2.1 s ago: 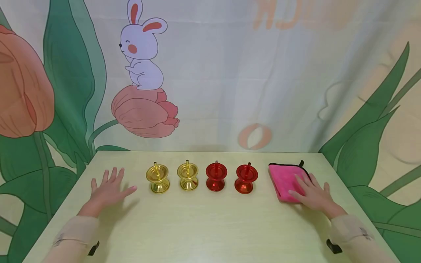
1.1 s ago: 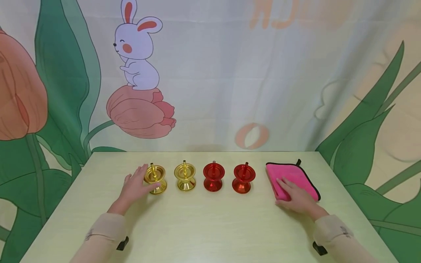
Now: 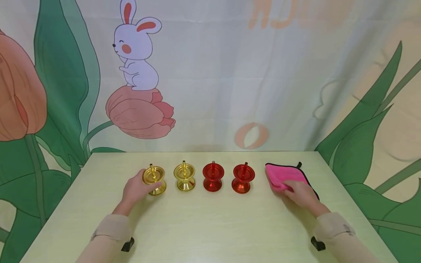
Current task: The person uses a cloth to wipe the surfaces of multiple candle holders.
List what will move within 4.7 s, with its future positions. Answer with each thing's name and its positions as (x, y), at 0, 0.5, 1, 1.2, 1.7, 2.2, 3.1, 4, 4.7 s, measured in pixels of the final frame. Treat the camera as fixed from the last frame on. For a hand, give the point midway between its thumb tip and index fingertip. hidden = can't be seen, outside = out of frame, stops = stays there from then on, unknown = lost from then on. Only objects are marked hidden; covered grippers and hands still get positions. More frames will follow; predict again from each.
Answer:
gold candle holder: (155, 179) (151, 181) (153, 183) (157, 184) (168, 190) (184, 197) (203, 205) (202, 204) (203, 199)
pink cloth with black trim: (289, 179) (287, 182) (297, 193) (295, 193) (275, 198) (251, 199) (227, 198) (225, 201) (228, 208)
left hand: (159, 173) (156, 173) (159, 175) (162, 177) (174, 184) (189, 190) (207, 197) (205, 200) (210, 191)
right hand: (277, 185) (285, 174) (293, 169) (290, 169) (271, 173) (251, 174) (219, 177) (214, 188) (223, 185)

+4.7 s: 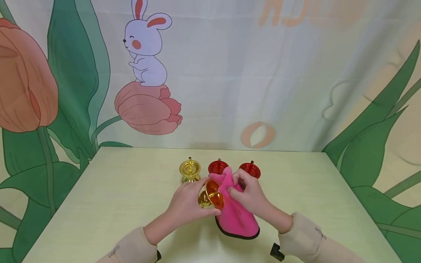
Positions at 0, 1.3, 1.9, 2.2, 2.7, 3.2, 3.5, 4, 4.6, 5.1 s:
gold candle holder: (209, 197) (206, 197) (206, 204) (208, 205) (209, 206) (213, 207) (210, 203) (212, 205) (211, 207) (209, 204)
pink cloth with black trim: (234, 206) (221, 194) (221, 202) (223, 205) (236, 217) (238, 221) (236, 215) (237, 222) stops
left hand: (216, 188) (214, 193) (214, 201) (215, 200) (217, 200) (220, 198) (217, 197) (217, 196) (217, 199) (216, 199)
right hand: (230, 183) (219, 195) (221, 203) (219, 201) (221, 201) (222, 196) (221, 199) (222, 194) (221, 196) (219, 199)

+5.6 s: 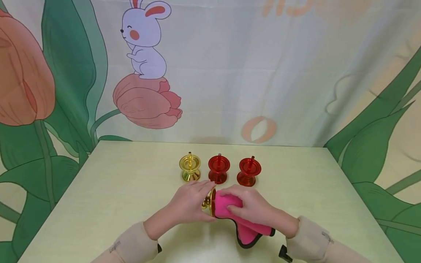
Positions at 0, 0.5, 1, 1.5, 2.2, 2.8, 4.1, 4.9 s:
gold candle holder: (209, 202) (198, 193) (207, 193) (209, 197) (208, 203) (207, 199) (208, 205) (213, 196)
pink cloth with black trim: (241, 218) (246, 211) (236, 217) (232, 222) stops
left hand: (215, 196) (205, 188) (215, 187) (217, 191) (218, 192) (216, 190) (218, 195) (221, 190)
right hand: (222, 195) (233, 182) (223, 184) (221, 187) (222, 187) (223, 185) (223, 188) (227, 185)

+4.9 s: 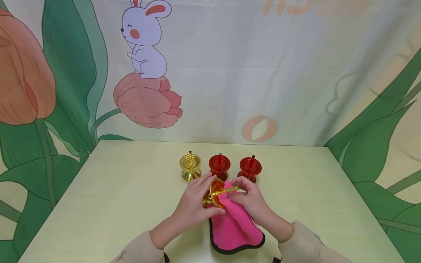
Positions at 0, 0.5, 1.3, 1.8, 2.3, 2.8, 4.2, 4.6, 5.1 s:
gold candle holder: (213, 195) (211, 196) (212, 196) (210, 205) (206, 196) (205, 184) (213, 186) (214, 185) (216, 195)
pink cloth with black trim: (234, 221) (235, 221) (237, 218) (238, 215) (235, 192) (226, 193) (229, 196) (230, 196) (235, 205)
left hand: (221, 189) (217, 184) (221, 190) (221, 195) (210, 181) (203, 172) (207, 170) (211, 172) (211, 177)
right hand: (227, 184) (227, 184) (226, 184) (222, 185) (235, 169) (231, 176) (230, 177) stops

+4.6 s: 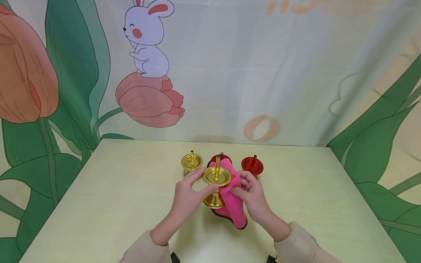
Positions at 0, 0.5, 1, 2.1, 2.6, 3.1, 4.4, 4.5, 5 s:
gold candle holder: (215, 185) (217, 195) (218, 185) (219, 188) (213, 193) (214, 208) (166, 163) stops
pink cloth with black trim: (232, 196) (236, 204) (236, 195) (238, 197) (232, 206) (237, 218) (251, 205) stops
left hand: (213, 172) (213, 177) (212, 174) (213, 176) (214, 177) (213, 187) (169, 155) stops
right hand: (231, 177) (231, 179) (232, 177) (233, 180) (229, 184) (227, 190) (249, 182) (250, 182) (252, 183)

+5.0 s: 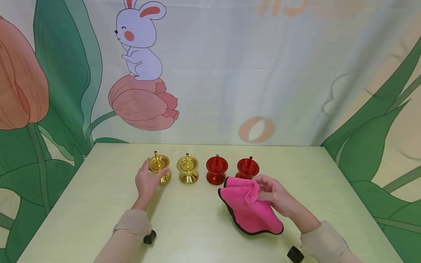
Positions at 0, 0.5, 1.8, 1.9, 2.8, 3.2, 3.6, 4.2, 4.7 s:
gold candle holder: (188, 169) (188, 169) (189, 168) (189, 168) (197, 178) (209, 186) (215, 191) stops
pink cloth with black trim: (250, 207) (250, 206) (249, 204) (249, 204) (244, 194) (239, 189) (236, 193) (237, 202) (234, 204)
left hand: (163, 161) (162, 156) (190, 159) (190, 159) (201, 171) (211, 177) (217, 180) (221, 185) (220, 184)
right hand: (248, 185) (248, 185) (249, 184) (249, 184) (248, 172) (241, 167) (230, 172) (229, 178) (234, 175)

